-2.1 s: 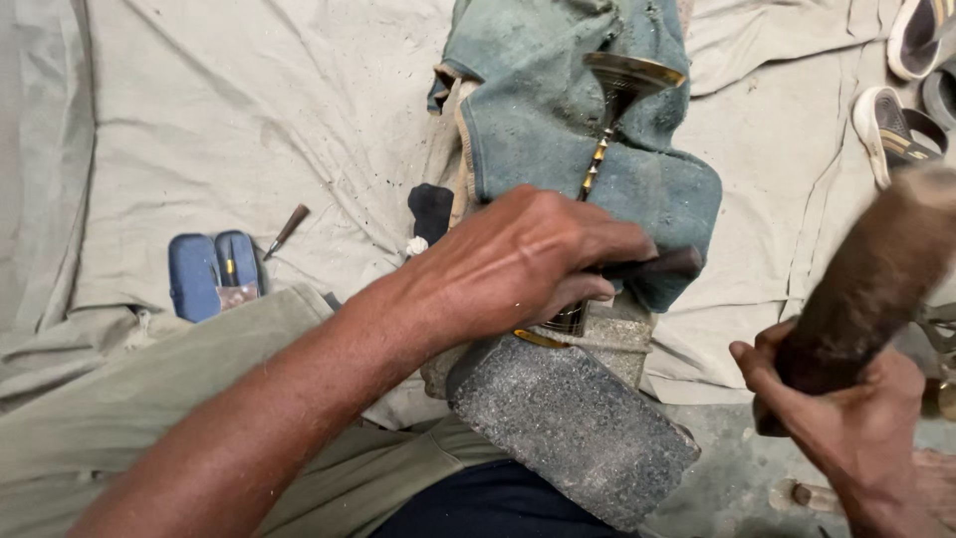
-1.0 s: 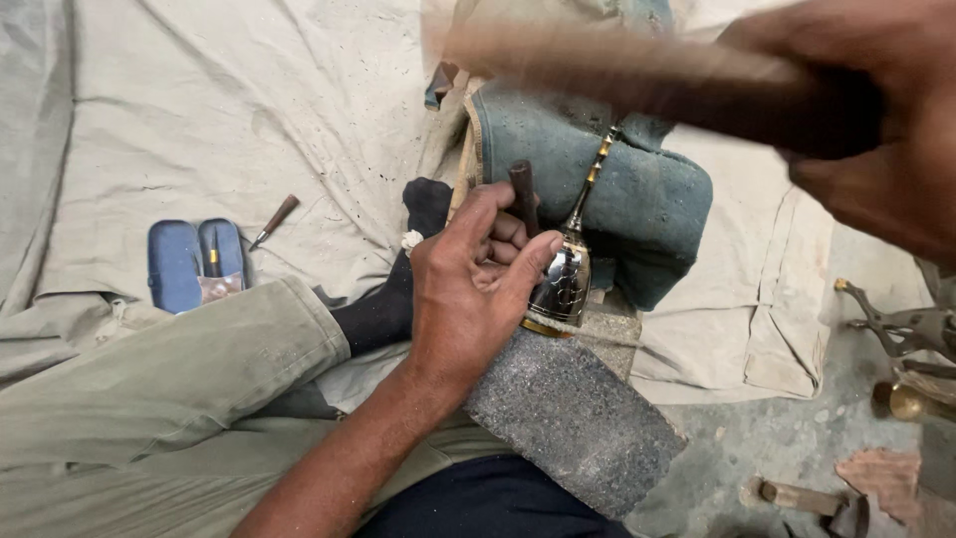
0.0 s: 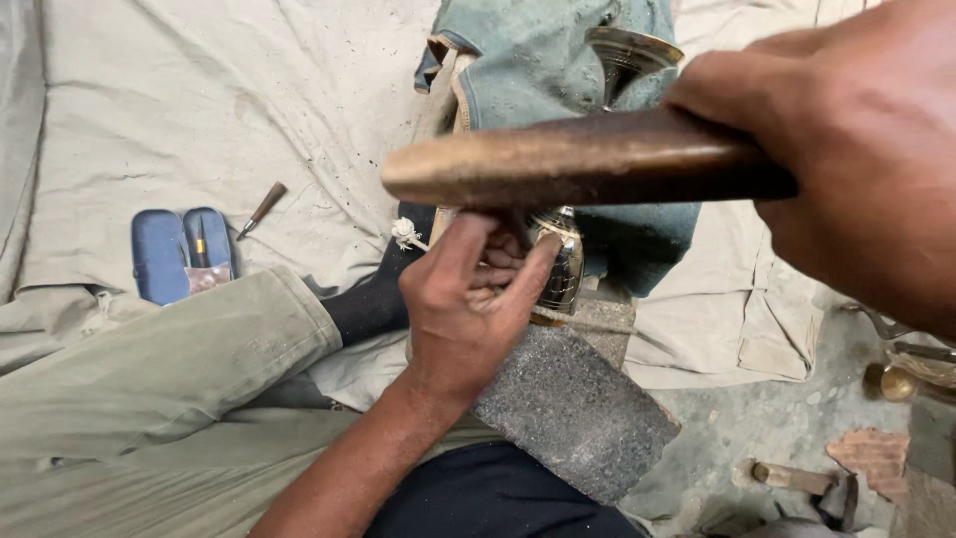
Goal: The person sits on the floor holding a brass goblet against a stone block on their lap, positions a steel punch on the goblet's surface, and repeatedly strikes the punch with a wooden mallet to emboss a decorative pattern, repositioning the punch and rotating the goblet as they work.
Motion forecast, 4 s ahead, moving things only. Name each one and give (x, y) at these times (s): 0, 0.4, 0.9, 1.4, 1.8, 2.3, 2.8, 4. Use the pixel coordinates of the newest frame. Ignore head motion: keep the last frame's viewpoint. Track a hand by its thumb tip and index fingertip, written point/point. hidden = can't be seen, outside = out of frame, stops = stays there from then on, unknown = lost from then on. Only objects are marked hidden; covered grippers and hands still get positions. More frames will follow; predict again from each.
steel punch: (520, 230) (564, 208) (631, 244) (635, 275) (512, 204) (505, 214) (497, 238) (600, 231)
wooden mallet: (595, 158) (689, 104) (751, 249) (813, 328) (859, 225) (624, 59) (859, 37) (745, 207)
left hand: (552, 239)/(519, 226) (576, 251)/(561, 192) (599, 276)/(630, 236) (603, 268)/(645, 261) (545, 241)/(514, 217) (542, 244)/(514, 229) (536, 253)/(503, 252) (592, 270)/(592, 212)
right hand: (724, 159)/(692, 112) (772, 201)/(761, 125) (746, 310)/(766, 297) (705, 316)/(730, 317) (765, 249)/(823, 165) (724, 125)/(671, 73) (712, 140)/(722, 83) (791, 292)/(791, 223)

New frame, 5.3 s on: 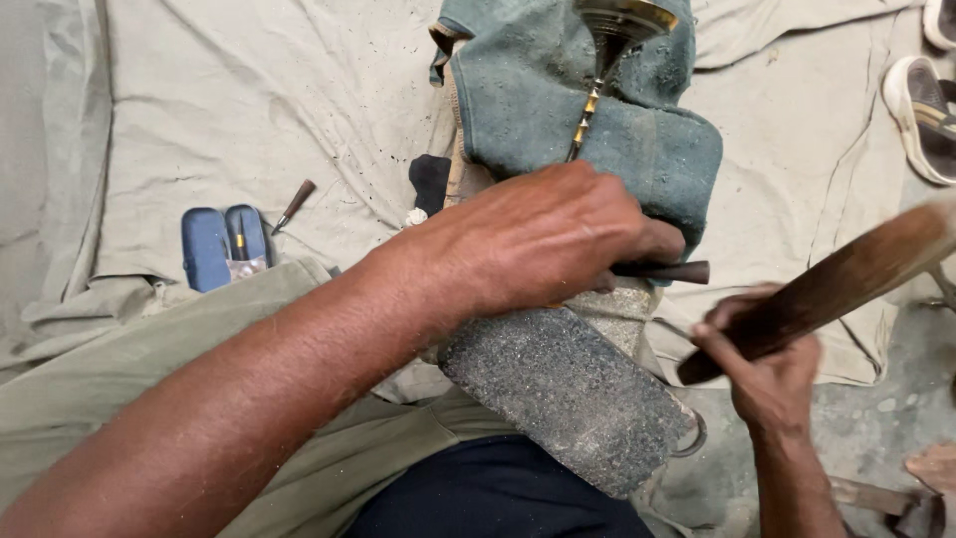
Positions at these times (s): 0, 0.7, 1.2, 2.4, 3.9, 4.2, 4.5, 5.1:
steel punch: (650, 271) (642, 278) (593, 220) (615, 231) hidden (507, 258) (534, 214) (637, 243)
wooden mallet: (829, 291) (754, 300) (847, 308) (834, 184) hidden hidden hidden (786, 349)
left hand: (615, 240)/(664, 249) (611, 251)/(656, 256) (596, 253)/(616, 203) (600, 268)/(609, 217) (528, 342)/(556, 304) (518, 286)/(511, 246) (546, 258)/(538, 204) (596, 283)/(644, 228)
right hand: (699, 329)/(732, 304) (699, 314)/(719, 302) (747, 296)/(774, 287) (770, 258)/(793, 216) (561, 268)/(586, 194) (704, 274)/(714, 242) (642, 371)/(651, 315) (693, 403)/(730, 347)

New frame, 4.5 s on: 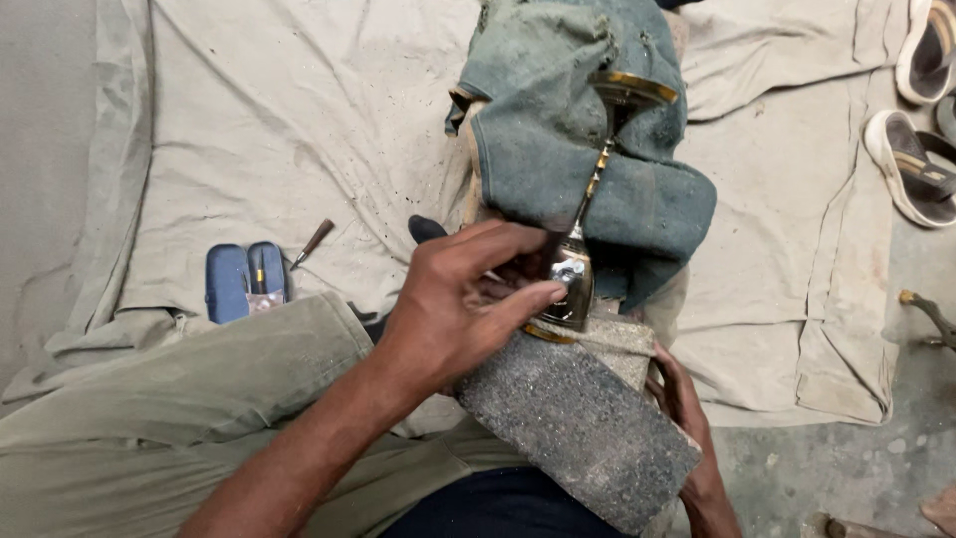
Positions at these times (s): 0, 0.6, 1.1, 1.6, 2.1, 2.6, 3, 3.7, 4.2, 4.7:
steel punch: (547, 254) (641, 281) (653, 339) (643, 310) (536, 259) (533, 275) (587, 269) (647, 281) (649, 298) (631, 279)
wooden mallet: hidden (788, 384) (762, 400) (760, 330) (858, 367) (628, 148) (746, 196) (811, 382) (781, 338) (814, 317)
left hand: (558, 295)/(550, 245) (603, 318)/(646, 267) (628, 305)/(662, 320) (593, 296)/(650, 294) (563, 290)/(537, 256) (560, 290)/(527, 279) (586, 301)/(578, 253) (618, 313)/(652, 267) (603, 275)/(652, 273) (601, 307)/(631, 262)
right hand: (649, 406)/(655, 351) (700, 438)/(733, 382) (705, 394)/(723, 401) (732, 393)/(758, 379) (819, 329)/(860, 294) (753, 231)/(728, 164) (781, 301)/(771, 251) (726, 380)/(768, 358) (690, 369)/(717, 352) (730, 339)/(752, 304)

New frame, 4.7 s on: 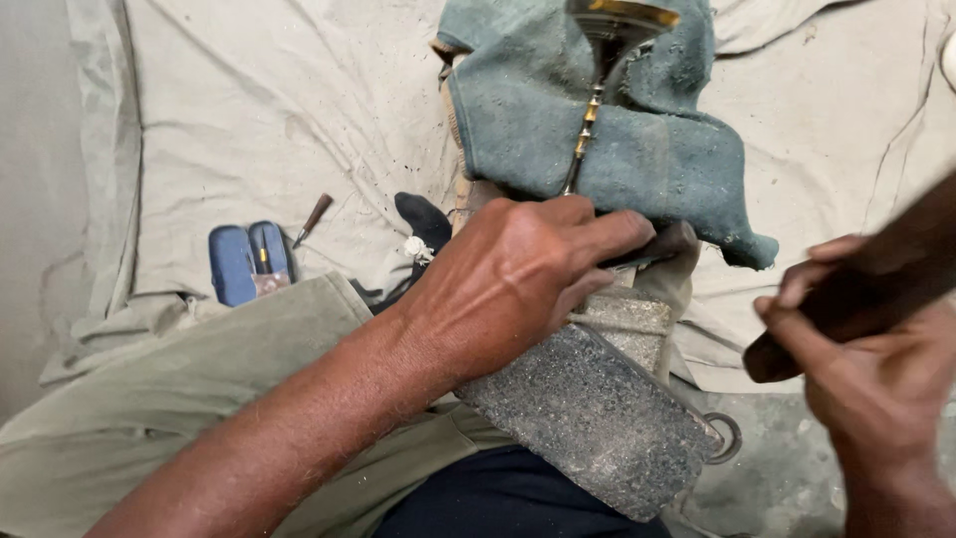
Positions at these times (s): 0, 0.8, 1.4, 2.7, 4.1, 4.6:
steel punch: (642, 250) (517, 247) (555, 237) (652, 245) (520, 235) (513, 247)
wooden mallet: (866, 284) (650, 160) (651, 116) (779, 277) outside (571, 139)
left hand: (609, 282)/(643, 230) (557, 255)/(519, 248) (579, 263)/(553, 226) (615, 279)/(658, 222) (561, 248)/(520, 214) (561, 249)/(519, 241)
right hand: (762, 311)/(790, 269) (838, 192)/(796, 121) (818, 201)/(786, 139) (696, 332)/(720, 312) (876, 188)/(907, 125) (808, 204)/(790, 134)

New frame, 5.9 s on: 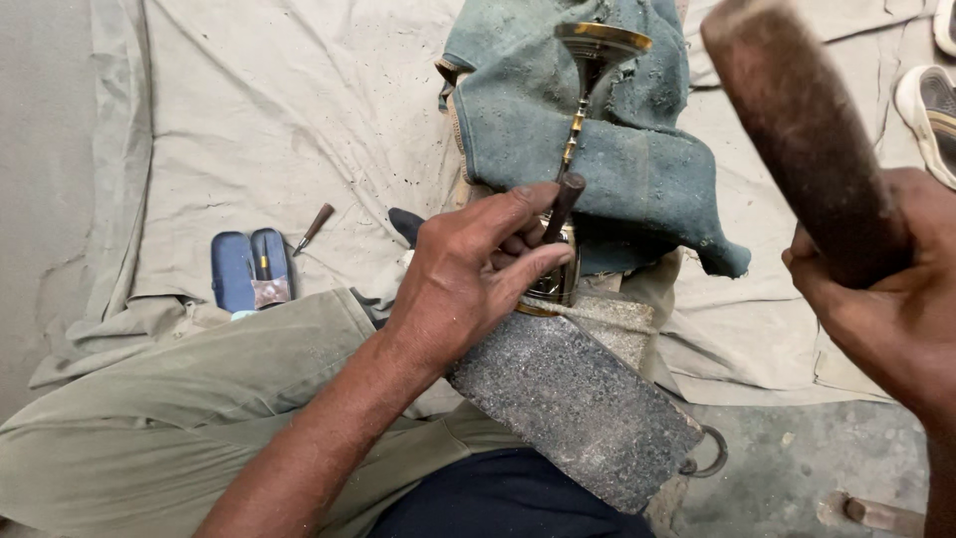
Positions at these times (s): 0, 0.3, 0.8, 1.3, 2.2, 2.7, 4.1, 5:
steel punch: (559, 214) (558, 219) (528, 225) (542, 238) (493, 181) (564, 186) (522, 197) (655, 241)
wooden mallet: (807, 142) (686, 151) (878, 97) (763, 160) (752, 150) (799, 98) (658, 95) (863, 276)
left hand: (564, 260)/(559, 187) (565, 261)/(554, 201) (559, 251)/(526, 213) (556, 268)/(549, 215) (521, 224)/(508, 194) (576, 237)/(558, 178) (559, 222)/(526, 204) (621, 267)/(668, 226)
right hand: (803, 253)/(836, 223) (785, 210)/(755, 162) (782, 178)/(791, 147) (708, 283)/(738, 248) (667, 257)/(708, 222) (802, 232)/(827, 142) (763, 133)/(744, 42) (735, 341)/(755, 324)

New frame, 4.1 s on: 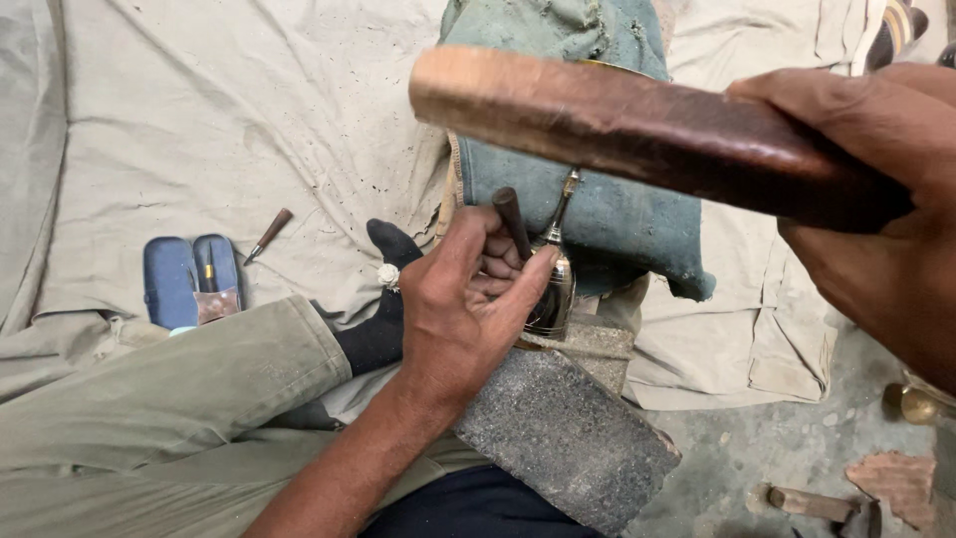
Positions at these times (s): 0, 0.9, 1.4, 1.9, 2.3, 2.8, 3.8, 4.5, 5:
steel punch: (514, 226) (639, 273) (642, 313) (639, 282) (612, 257) (635, 277) (658, 285) (629, 261) (613, 249)
wooden mallet: (657, 138) (813, 307) (770, 386) (818, 380) (781, 243) (869, 381) (840, 451) (840, 318) (769, 276)
left hand: (551, 253)/(517, 232) (605, 297)/(651, 259) (613, 292)/(660, 293) (608, 312)/(660, 269) (594, 294)/(618, 241) (607, 310)/(657, 263) (623, 306)/(670, 301) (598, 299)/(653, 248) (598, 285)/(623, 238)
right hand: (754, 185)/(746, 99) (699, 362)/(717, 346) (679, 381)/(699, 381) (720, 366)/(740, 361) (760, 335)/(784, 326) (787, 371)/(786, 351) (710, 393)/(730, 394) (740, 371)/(784, 342) (771, 347)/(796, 313)

